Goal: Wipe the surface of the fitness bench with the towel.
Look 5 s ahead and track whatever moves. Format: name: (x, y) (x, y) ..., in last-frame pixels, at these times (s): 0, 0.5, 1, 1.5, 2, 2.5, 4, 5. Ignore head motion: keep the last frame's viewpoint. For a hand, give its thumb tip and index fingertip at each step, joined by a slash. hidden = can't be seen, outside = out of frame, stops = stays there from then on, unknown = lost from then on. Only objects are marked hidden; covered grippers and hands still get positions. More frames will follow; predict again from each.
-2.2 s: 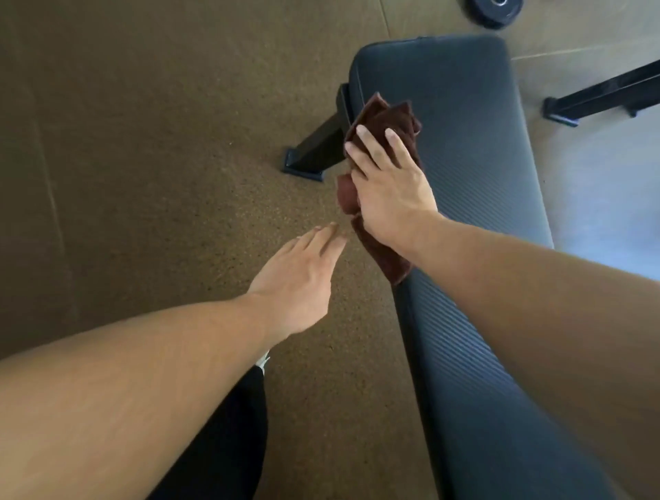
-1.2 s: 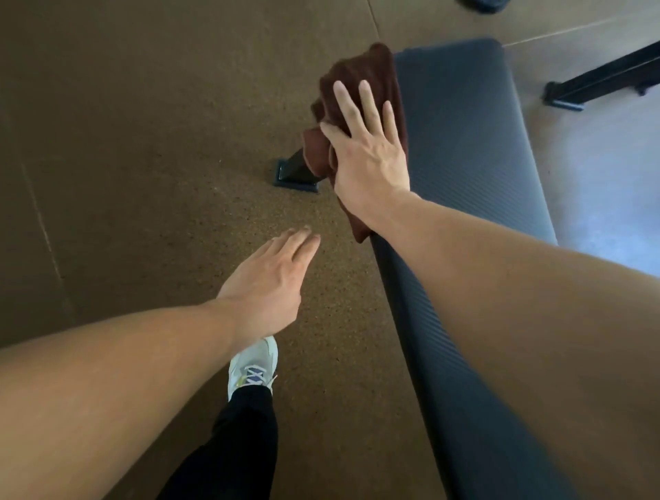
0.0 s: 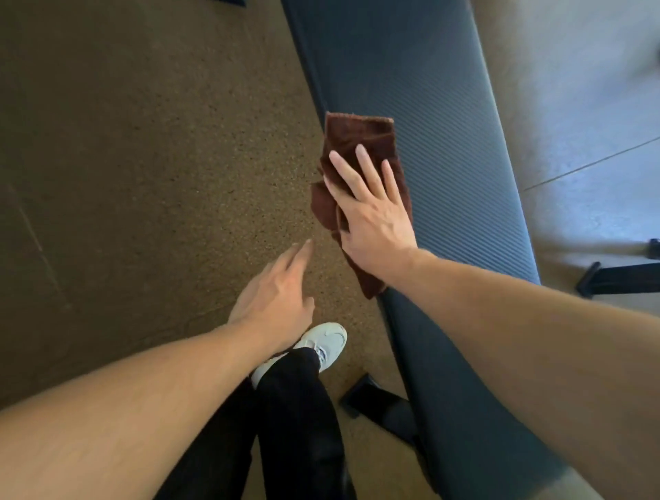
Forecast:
brown towel: (362, 191) (368, 195) (433, 408) (528, 466) (554, 410) (500, 221) outside outside
left hand: (315, 293)/(308, 232) (307, 341)/(300, 275) (418, 419)/(444, 368) (539, 400)/(547, 359) (525, 305)/(522, 254) (495, 243)/(495, 185) outside outside
right hand: (346, 219)/(329, 169) (348, 236)/(334, 201) (414, 464)/(405, 427) (517, 494)/(543, 465) (574, 390)/(568, 382) (510, 183)/(508, 179) outside outside

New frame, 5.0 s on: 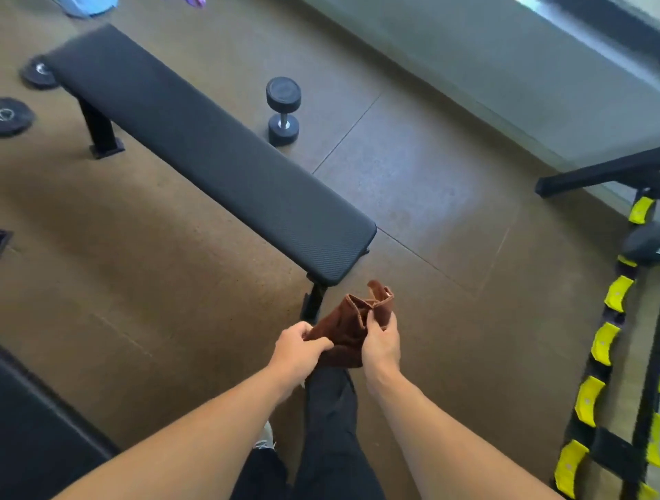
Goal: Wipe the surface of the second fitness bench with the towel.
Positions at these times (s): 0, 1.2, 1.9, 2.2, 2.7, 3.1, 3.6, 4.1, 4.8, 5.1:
brown towel: (350, 327) (289, 223) (314, 232) (292, 197) (311, 247) (269, 220) (182, 153) (197, 167) (321, 261) (284, 228)
left hand: (332, 336)/(327, 341) (262, 211)/(256, 193) (274, 224)/(259, 191) (269, 226)/(258, 192) (252, 223)/(257, 193) (222, 212)/(237, 187) (148, 202)/(142, 174) (185, 223)/(178, 192) (294, 268)/(306, 245) (246, 245)/(255, 213)
right hand: (374, 310)/(378, 302) (273, 243)/(275, 211) (304, 248)/(309, 228) (283, 197)/(290, 178) (314, 276)/(305, 253) (262, 236)/(258, 214) (167, 165)/(169, 137) (206, 192)/(193, 174) (334, 295)/(319, 262) (281, 252)/(273, 226)

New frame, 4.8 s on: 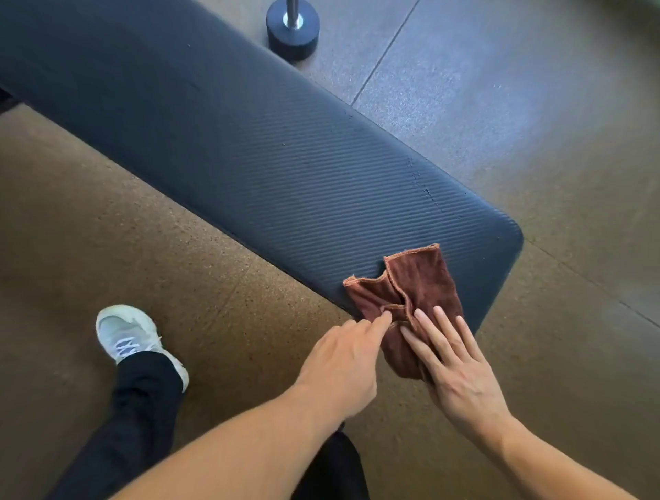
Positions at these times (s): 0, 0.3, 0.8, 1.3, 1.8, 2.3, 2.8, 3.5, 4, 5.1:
brown towel: (407, 307) (333, 257) (13, 55) outside (89, 65) outside outside outside outside outside
left hand: (367, 352)/(387, 298) (261, 310)/(271, 243) outside (25, 148)/outside (45, 82)/outside outside outside outside outside outside
right hand: (436, 373)/(409, 320) (332, 306)/(310, 254) outside outside (60, 98)/(113, 80) outside outside outside outside outside

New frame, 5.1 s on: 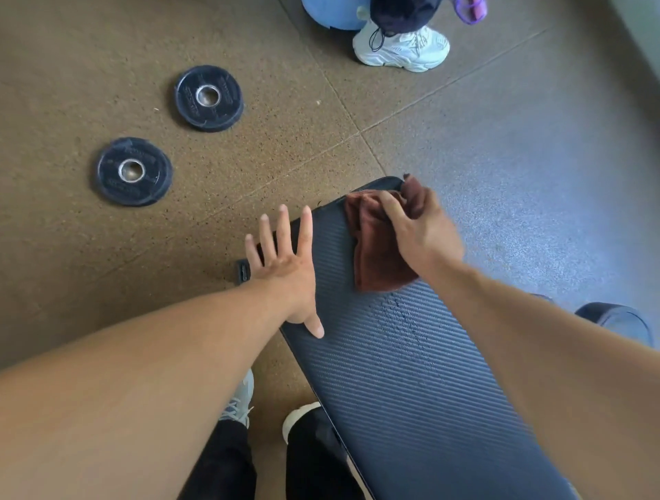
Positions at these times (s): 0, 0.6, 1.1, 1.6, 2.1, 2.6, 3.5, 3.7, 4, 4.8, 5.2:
brown towel: (384, 235) (362, 233) (377, 229) (392, 241) (444, 324) (377, 232) (360, 285) (407, 290) (488, 408) (501, 429) outside
left hand: (323, 332)/(299, 206) (323, 335)/(299, 204) (325, 335)/(298, 203) (323, 334)/(298, 202) (324, 334)/(301, 203) (325, 336)/(301, 203) (314, 319)/(310, 216) (321, 325)/(312, 221) (417, 418)/(433, 284) (481, 457)/(511, 336) (506, 490)/(523, 346)
right hand: (387, 195)/(406, 206) (345, 266)/(335, 235) (357, 235)/(370, 196) (354, 236)/(385, 194) (438, 329)/(457, 283) (349, 248)/(352, 204) (329, 288)/(335, 242) (392, 300)/(399, 259) (501, 400)/(508, 363) (531, 378)/(509, 379) outside

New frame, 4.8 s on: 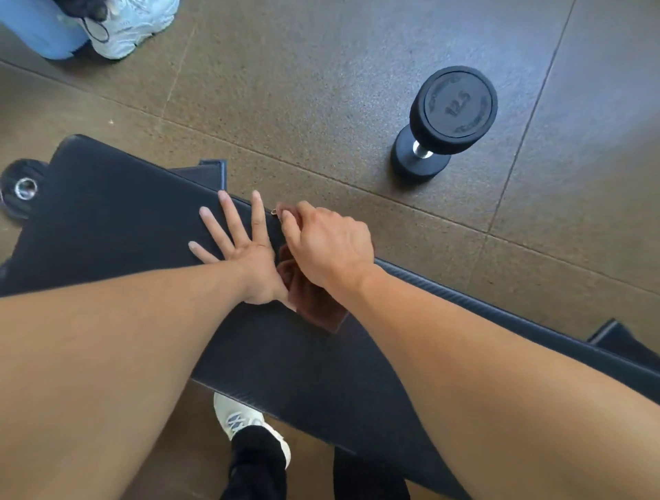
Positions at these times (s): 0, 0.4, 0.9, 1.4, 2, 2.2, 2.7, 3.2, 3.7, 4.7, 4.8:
brown towel: (311, 273) (487, 332) (349, 290) (357, 299) (637, 412) outside (571, 390) (580, 417) (494, 440) outside outside
left hand: (305, 309)/(252, 190) (321, 321)/(257, 190) (315, 321)/(255, 194) (313, 315)/(269, 200) (532, 413)/(504, 284) (529, 414)/(497, 285) (526, 410)/(502, 285) (512, 425)/(537, 380) (406, 430)/(431, 424) outside outside
right hand: (287, 211)/(300, 226) (496, 284)/(507, 312) (314, 233)/(321, 237) (340, 242)/(348, 243) outside outside (569, 337)/(547, 313) (543, 436)/(549, 390) (445, 469)/(436, 427) outside outside

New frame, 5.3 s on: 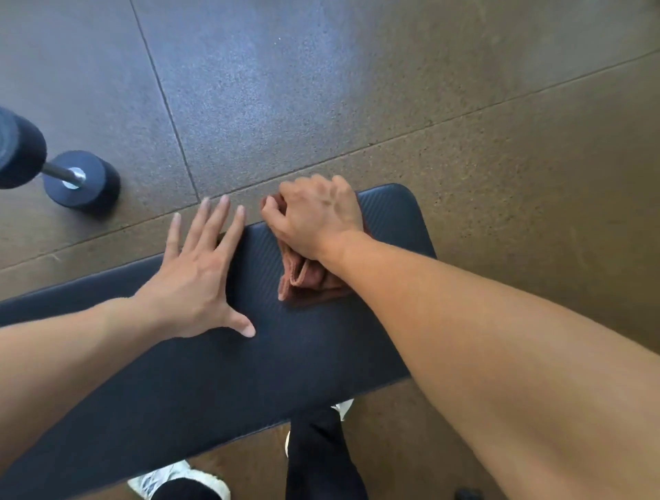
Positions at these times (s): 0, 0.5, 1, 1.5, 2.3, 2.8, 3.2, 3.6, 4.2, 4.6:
brown towel: (311, 253) (419, 298) (414, 336) (283, 349) (387, 334) (107, 413) outside (83, 417) (300, 353) (11, 425)
left hand: (259, 342)/(240, 204) (253, 339)/(326, 211) (243, 366)/(241, 280) (225, 430)/(223, 341) (219, 427)/(227, 338) outside outside outside/(56, 471) (203, 424)/(178, 363) outside
right hand: (272, 199)/(292, 208) (424, 245)/(434, 233) (385, 338)/(400, 311) (246, 360)/(255, 313) (345, 383)/(364, 332) (142, 474)/(88, 442) outside (149, 470)/(96, 440) (282, 386)/(288, 336) outside

